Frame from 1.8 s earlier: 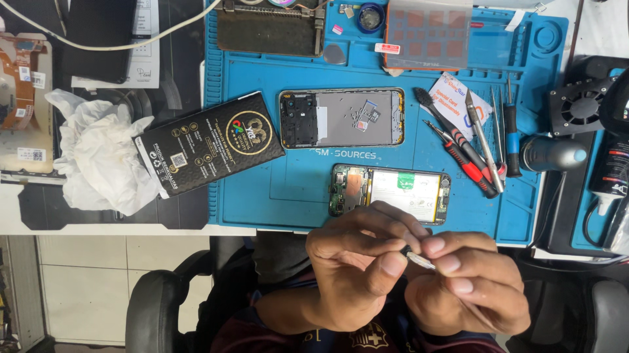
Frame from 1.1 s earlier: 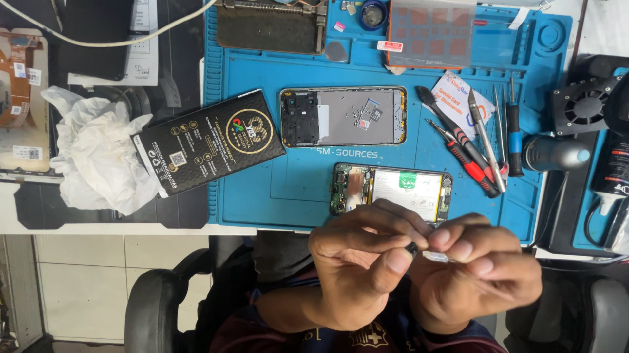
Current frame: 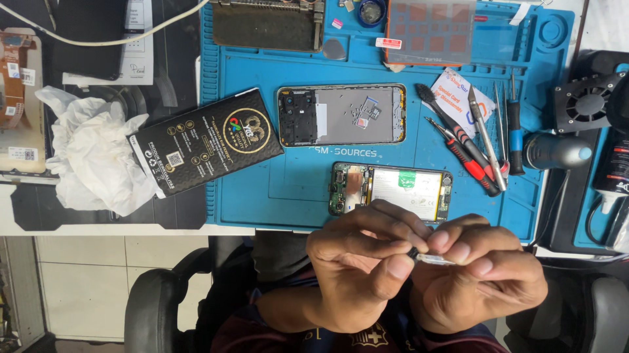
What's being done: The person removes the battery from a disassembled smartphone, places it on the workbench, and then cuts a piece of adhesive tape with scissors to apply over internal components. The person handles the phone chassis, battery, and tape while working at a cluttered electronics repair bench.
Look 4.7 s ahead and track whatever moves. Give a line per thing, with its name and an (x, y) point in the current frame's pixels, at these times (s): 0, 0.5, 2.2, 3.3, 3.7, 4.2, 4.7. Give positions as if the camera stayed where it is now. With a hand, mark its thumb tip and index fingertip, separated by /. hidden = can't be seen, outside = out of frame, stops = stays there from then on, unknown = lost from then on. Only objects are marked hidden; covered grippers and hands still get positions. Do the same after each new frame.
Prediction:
small black phone component: (413, 253) (408, 250) (300, 210) (335, 213) (331, 212) (327, 198) (329, 191)
thin metal blade tool: (442, 261) (455, 287) hidden hidden hidden hidden hidden
left hand: (406, 263)/(402, 250) (401, 262)/(402, 250) (289, 214)/(296, 204) (331, 216)/(330, 203) (328, 219)/(326, 204) (312, 211)/(313, 199) (318, 211)/(321, 191)
right hand: (467, 262)/(472, 264) (441, 273)/(469, 271) unknown

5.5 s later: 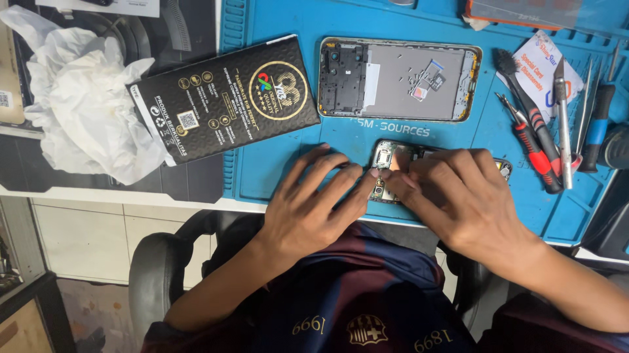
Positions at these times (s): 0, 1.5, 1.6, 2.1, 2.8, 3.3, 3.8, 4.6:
green-lidded drink container in plastic wrap: hidden hidden hidden hidden hidden hidden (451, 273) outside
left hand: (364, 193)/(371, 172) (373, 223)/(393, 209) (377, 227)/(400, 216) (384, 214)/(405, 206) (391, 210)/(404, 198) (393, 218)/(403, 209) (407, 247)/(403, 232) (386, 238)/(397, 228)
right hand: (415, 201)/(390, 173) (515, 309)/(501, 293) (495, 274)/(483, 256) (479, 169)/(507, 139) (468, 155)/(487, 127) (441, 212)/(460, 177) (443, 265)/(446, 238) outside

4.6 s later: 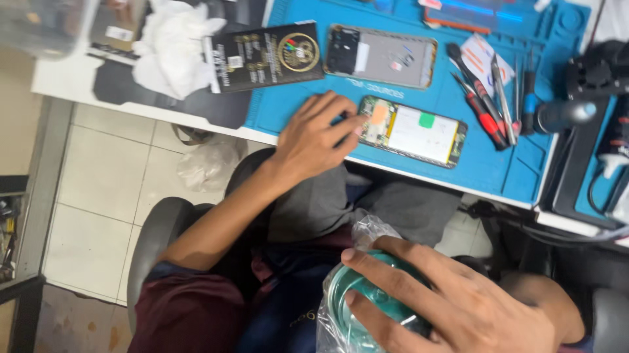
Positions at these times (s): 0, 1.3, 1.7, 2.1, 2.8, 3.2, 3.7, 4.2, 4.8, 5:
green-lidded drink container in plastic wrap: (378, 299) (382, 273) (379, 273) (378, 279) (377, 283) (382, 284) (395, 303) (472, 350) (504, 245) (489, 226)
left hand: (356, 131)/(364, 119) (360, 129)/(364, 120) (358, 133)/(366, 119) (358, 132)/(363, 121) (360, 131)/(364, 121) (354, 126)/(366, 116) (358, 132)/(363, 124) (355, 135)/(369, 122) (354, 128)/(353, 128) (336, 137)/(329, 133)
right hand: (380, 327)/(349, 289) (371, 284)/(363, 236) (366, 285)/(359, 235) (362, 289)/(358, 239) (371, 281)/(359, 245) (362, 273)/(354, 243) (386, 316)/(374, 290) outside/(471, 332) (479, 266)/(499, 225) (458, 233)/(476, 205)

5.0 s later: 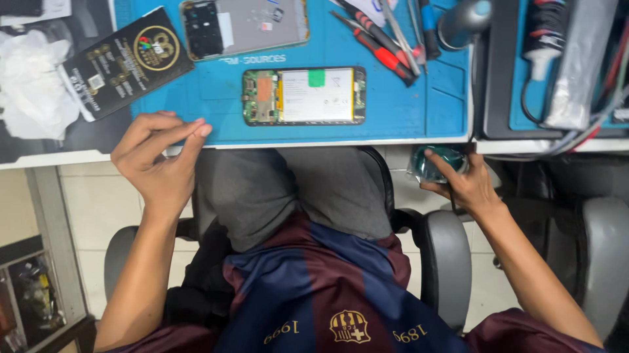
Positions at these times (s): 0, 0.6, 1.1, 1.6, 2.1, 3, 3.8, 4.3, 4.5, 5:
smartphone chassis with circuit board: (304, 96) (304, 96) (304, 96) (304, 96) (303, 89) (283, 65) (243, 73) (260, 60) (281, 72) (293, 76)
phone battery with green pull tab: (316, 95) (316, 95) (316, 95) (316, 95) (314, 89) (294, 83) (251, 98) (266, 86) (282, 97) (290, 99)
green-lidded drink container in plastic wrap: (438, 165) (423, 171) hidden hidden hidden hidden hidden hidden hidden hidden
left hand: (208, 126)/(197, 123) (167, 105)/(164, 102) (185, 117)/(180, 114) (251, 117)/(213, 24) (262, 122)/(223, 10) (222, 83)/outside (96, 14)/outside (203, 47)/(220, 20) (221, 59)/(235, 33) (230, 62)/(232, 29)
right hand: (412, 181)/(416, 147) (412, 190)/(398, 167) (409, 80)/(413, 61) (399, 65)/(407, 48) (411, 75)/(419, 53) (427, 201)/(423, 201) (257, 80)/(256, 53) (278, 22)/(288, 2) (277, 41)/(277, 13) (291, 48)/(292, 26)

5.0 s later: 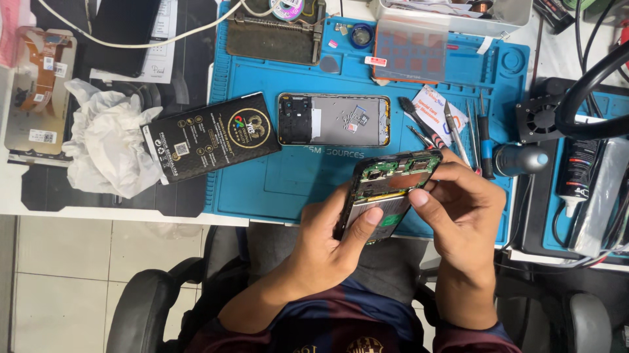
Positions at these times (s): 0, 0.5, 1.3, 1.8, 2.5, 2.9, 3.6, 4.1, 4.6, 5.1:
smartphone chassis with circuit board: (387, 197) (387, 198) (373, 183) (380, 187) (361, 168) (357, 176) (376, 194) (380, 197) (380, 192) (380, 191)
phone battery with green pull tab: (379, 215) (380, 215) (371, 204) (377, 206) (368, 188) (365, 195) (377, 215) (380, 214) stops
left hand: (379, 212)/(379, 181) (380, 214)/(380, 183) (372, 187)/(381, 160) (378, 195)/(383, 170) (333, 180)/(354, 128) (334, 195)/(350, 141) (366, 217)/(373, 164) (379, 220)/(380, 156) (376, 205)/(383, 152) (375, 205)/(382, 149)
right hand: (415, 195)/(418, 178) (413, 191)/(415, 182) (405, 170)/(405, 157) (402, 175)/(403, 166) (386, 196)/(396, 175) (383, 200)/(382, 183) (406, 185)/(408, 173) (412, 183)/(408, 168) (415, 177)/(413, 166) (412, 172)/(411, 160)

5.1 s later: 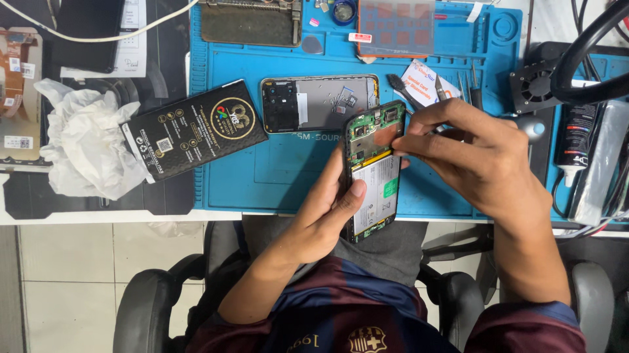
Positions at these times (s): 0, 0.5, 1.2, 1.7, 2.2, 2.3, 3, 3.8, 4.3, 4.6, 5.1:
smartphone chassis with circuit board: (374, 172) (381, 175) (370, 168) (378, 179) (381, 177) (377, 176) (367, 180) (352, 157) (341, 152) (335, 148) (361, 170)
phone battery with green pull tab: (375, 191) (381, 195) (373, 188) (379, 199) (382, 197) (378, 196) (367, 196) (359, 177) (366, 162) (399, 155) (479, 143)
left hand: (367, 185)/(371, 127) (375, 187)/(380, 133) (362, 176)/(365, 125) (369, 184)/(371, 130) (375, 185)/(376, 133) (373, 180)/(370, 129) (379, 192)/(348, 116) (321, 166)/(368, 139) (301, 155)/(346, 133) (295, 149)/(341, 124) (357, 206)/(318, 123)
right hand: (403, 148)/(401, 135) (409, 159)/(398, 143) (401, 200)/(384, 180) (409, 206)/(393, 189) (421, 199)/(398, 183) (412, 195)/(397, 182) (417, 185)/(407, 183) (390, 167)/(395, 167) (403, 168)/(411, 170) (447, 159)/(452, 159) (517, 144)/(522, 155)

